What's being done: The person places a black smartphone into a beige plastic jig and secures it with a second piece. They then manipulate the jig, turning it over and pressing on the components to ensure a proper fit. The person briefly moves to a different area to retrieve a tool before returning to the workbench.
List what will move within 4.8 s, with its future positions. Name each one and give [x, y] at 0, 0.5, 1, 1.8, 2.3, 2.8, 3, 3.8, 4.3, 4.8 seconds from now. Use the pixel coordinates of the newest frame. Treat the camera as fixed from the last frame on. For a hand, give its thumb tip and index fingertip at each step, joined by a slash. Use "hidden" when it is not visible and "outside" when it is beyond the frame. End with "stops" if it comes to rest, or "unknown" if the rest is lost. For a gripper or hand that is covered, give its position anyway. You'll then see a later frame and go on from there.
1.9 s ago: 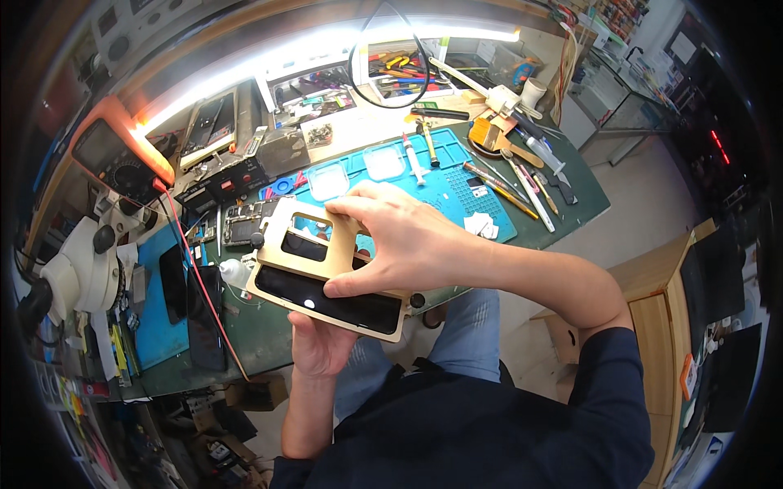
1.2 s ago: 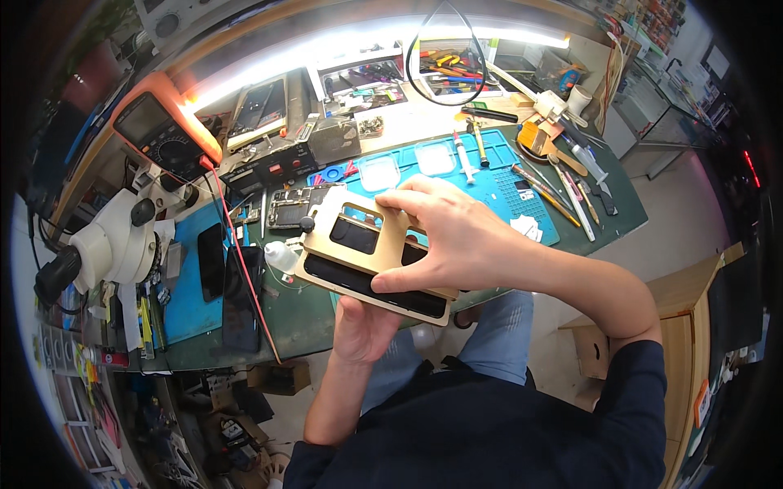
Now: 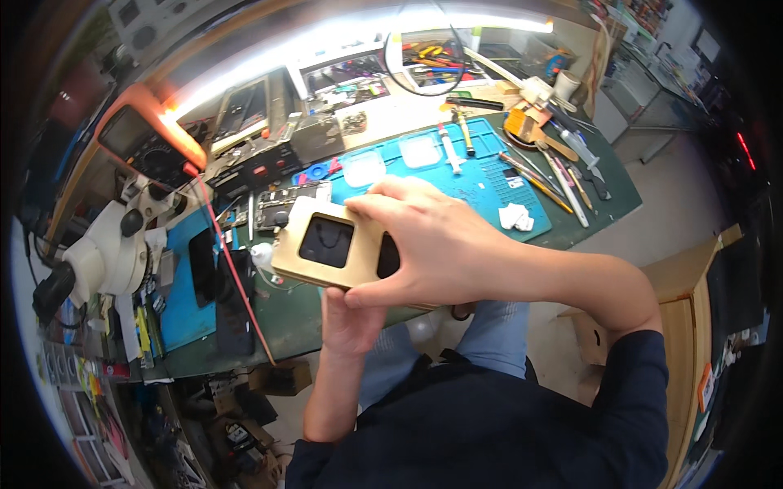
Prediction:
beige jig cover plate with two windows: [365, 251] [383, 265] [421, 297] [355, 272] [349, 300] [356, 293] [356, 291] [364, 284] [371, 284] [376, 282]
beige jig base with black knobs: [362, 265] [382, 275] [420, 304] [357, 283] [349, 305] [356, 298] [356, 296] [365, 290] [371, 290] [375, 290]
black smartphone: [330, 243] [354, 258] [399, 292] [313, 270] [307, 302] [314, 296] [315, 295] [322, 288] [329, 288] [333, 286]
left hand: [326, 290]/[342, 225] [363, 309]/[375, 230] [424, 348]/[411, 253] [349, 328]/[340, 219] [352, 366]/[329, 241] [362, 355]/[329, 238] [364, 352]/[326, 237] [372, 343]/[337, 232] [381, 342]/[342, 231] [386, 341]/[354, 230]
right hand: [362, 294]/[366, 207] [394, 311]/[373, 222] [425, 345]/[405, 245] [439, 320]/[417, 207] [478, 313]/[446, 261] [463, 300]/[438, 251] [460, 304]/[438, 248] [473, 287]/[448, 228] [472, 290]/[453, 232] [474, 286]/[456, 233]

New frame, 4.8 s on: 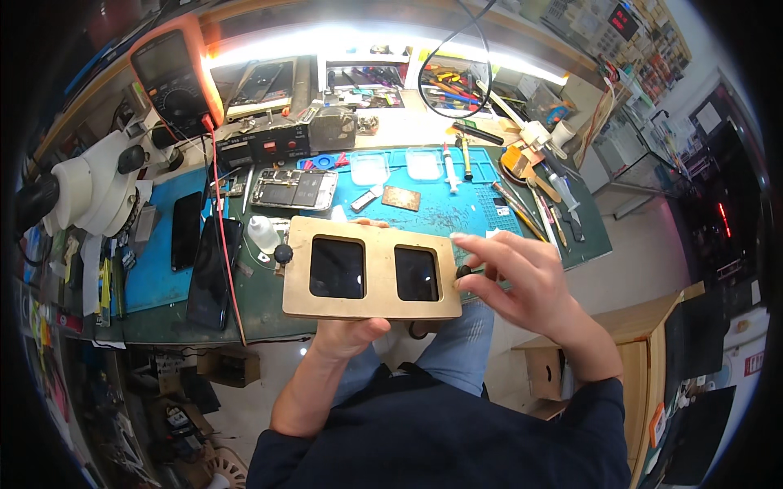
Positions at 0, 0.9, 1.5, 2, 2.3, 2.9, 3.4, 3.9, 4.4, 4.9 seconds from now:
beige jig cover plate with two windows: [380, 270] [430, 297] [438, 294] [438, 293] [429, 288] [434, 293] [433, 288] stops
beige jig base with black knobs: [378, 278] [424, 305] [431, 304] [431, 303] [423, 297] [427, 302] [426, 297] stops
black smartphone: [338, 268] [407, 284] [421, 287] [417, 285] [405, 273] [409, 282] [407, 276] [403, 275] [398, 271] [399, 278]
left hand: [388, 326]/[361, 220] [442, 336]/[421, 256] [451, 331]/[432, 257] [448, 333]/[428, 251] [435, 326]/[429, 259] [441, 326]/[429, 256] [436, 322]/[426, 255] stops
right hand: [466, 289]/[461, 238] [394, 283]/[360, 243] [390, 285]/[365, 220] [402, 263]/[361, 223] [416, 240]/[372, 214] [380, 259]/[365, 236] [372, 254]/[364, 224] [375, 248]/[366, 224] [370, 254]/[349, 220] [378, 256]/[352, 232]

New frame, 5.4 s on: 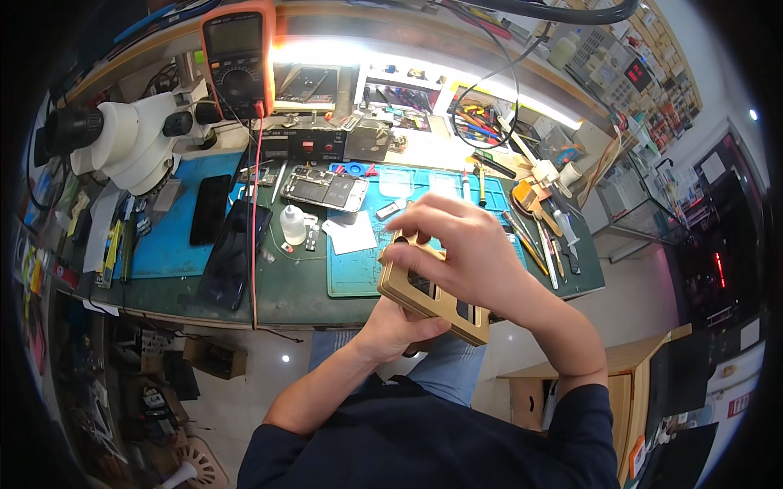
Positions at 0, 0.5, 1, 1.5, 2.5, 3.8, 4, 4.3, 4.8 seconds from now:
beige jig cover plate with two windows: [443, 293] [406, 275] [388, 262] [390, 262] [395, 264] [400, 266] stops
beige jig base with black knobs: [437, 301] [402, 283] [385, 272] [386, 271] [392, 273] stops
black smartphone: [421, 282] [377, 261] [355, 250] [356, 250] [363, 250] [367, 252] stops
left hand: [449, 322]/[440, 261] [409, 309]/[400, 246] [386, 296]/[378, 231] stops
right hand: [405, 253]/[395, 239] [453, 260]/[469, 256] [461, 293]/[452, 258] [472, 283]/[454, 262] [466, 296]/[457, 269] [466, 301]/[465, 271] [476, 301]/[469, 271] [472, 303]/[469, 264] [470, 302]/[468, 262]

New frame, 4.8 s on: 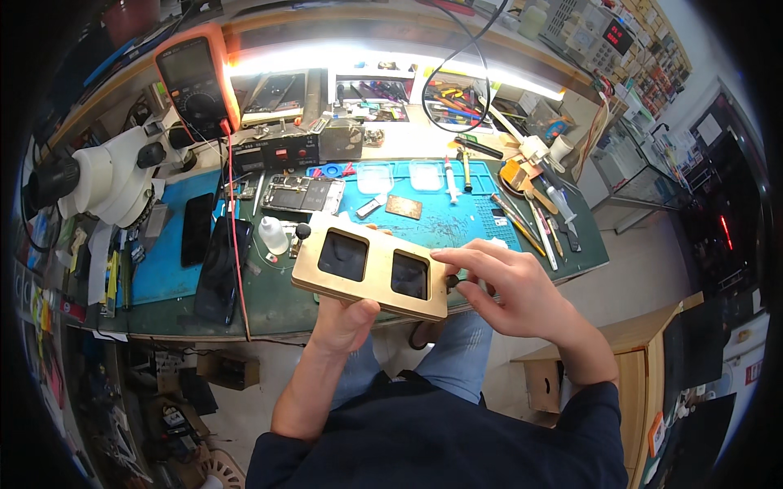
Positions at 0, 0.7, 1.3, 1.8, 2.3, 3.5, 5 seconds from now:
beige jig cover plate with two windows: [378, 267] [379, 263] [360, 254] [372, 258] [421, 294] [450, 294] [448, 307]
beige jig base with black knobs: [374, 275] [375, 272] [358, 261] [369, 265] [415, 302] [443, 304] [441, 314]
black smartphone: [344, 256] [343, 250] [329, 240] [337, 244] [395, 280] [431, 282] [424, 295]
left hand: [376, 303]/[365, 229] [371, 294]/[368, 224] [345, 288]/[356, 216] [367, 296]/[361, 216] [426, 320]/[416, 257] [452, 332]/[449, 267] [449, 338]/[445, 268]
right hand: [454, 297]/[447, 255] [468, 280]/[451, 251] [454, 288]/[454, 260] [466, 277]/[457, 252] [393, 263]/[355, 225] [402, 264]/[378, 221] [404, 272]/[389, 223]

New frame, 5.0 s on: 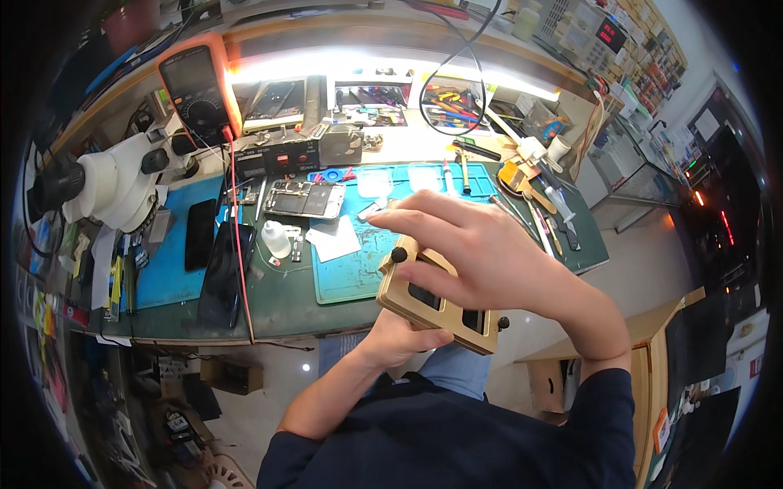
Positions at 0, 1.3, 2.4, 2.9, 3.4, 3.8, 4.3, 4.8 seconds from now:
beige jig cover plate with two windows: [448, 306] [463, 307] [413, 276] [405, 269] [414, 274] [450, 303] [450, 301] [396, 268]
beige jig base with black knobs: [442, 313] [455, 315] [409, 285] [402, 278] [409, 282] [442, 310] [441, 309] [391, 278]
black smartphone: [425, 295] [442, 293] [383, 262] [372, 257] [384, 261] [428, 288] [427, 286] [364, 254]
left hand: [450, 336]/[445, 268] [464, 340]/[460, 271] [414, 308]/[408, 242] [405, 303]/[393, 234] [420, 309]/[405, 239] [452, 333]/[449, 275] [450, 333]/[444, 269] [382, 299]/[388, 236]
right hand: [404, 271]/[388, 224] [420, 268]/[391, 221] [481, 291]/[473, 280] [475, 297]/[462, 267] [477, 292]/[466, 261] [412, 268]/[394, 247] [411, 261]/[407, 243] [472, 301]/[464, 289]

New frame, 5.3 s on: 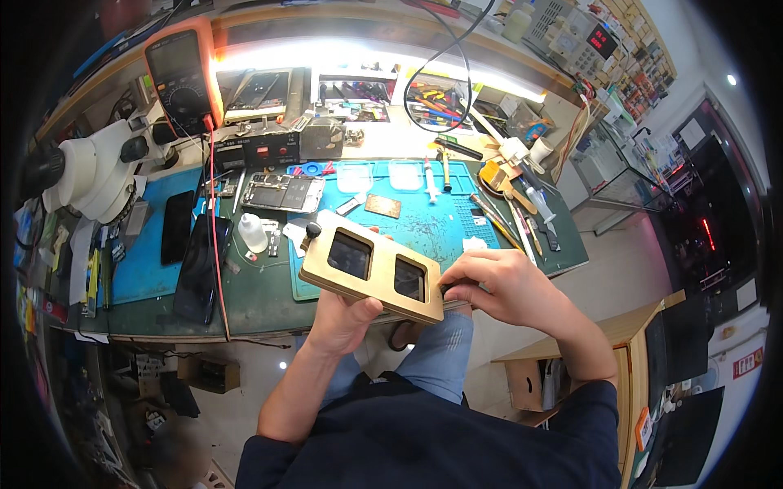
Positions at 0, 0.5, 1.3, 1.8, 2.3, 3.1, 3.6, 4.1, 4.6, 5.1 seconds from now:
beige jig cover plate with two windows: [382, 269] [417, 298] [428, 306] [370, 266] [374, 267] [421, 304] [425, 311] [368, 276] [368, 271] [376, 269]
beige jig base with black knobs: [378, 278] [409, 306] [419, 314] [365, 276] [369, 277] [412, 311] [416, 319] [361, 286] [363, 281] [370, 279]
black smartphone: [350, 256] [396, 280] [408, 290] [341, 250] [342, 253] [401, 283] [406, 291] [338, 257] [337, 256] [345, 255]
left hand: [380, 304]/[367, 231] [419, 335]/[417, 269] [429, 337]/[425, 278] [357, 292]/[362, 235] [369, 296]/[359, 236] [413, 334]/[415, 277] [425, 342]/[425, 289] [357, 306]/[362, 241] [362, 301]/[350, 235] [366, 303]/[360, 241]
right hand: [450, 299]/[452, 284] [416, 280]/[401, 247] [399, 267]/[392, 249] [445, 305]/[434, 291] [445, 297]/[437, 285] [408, 268]/[396, 248] [404, 267]/[390, 261] [442, 295]/[430, 282] [438, 300]/[434, 292] [443, 299]/[438, 283]

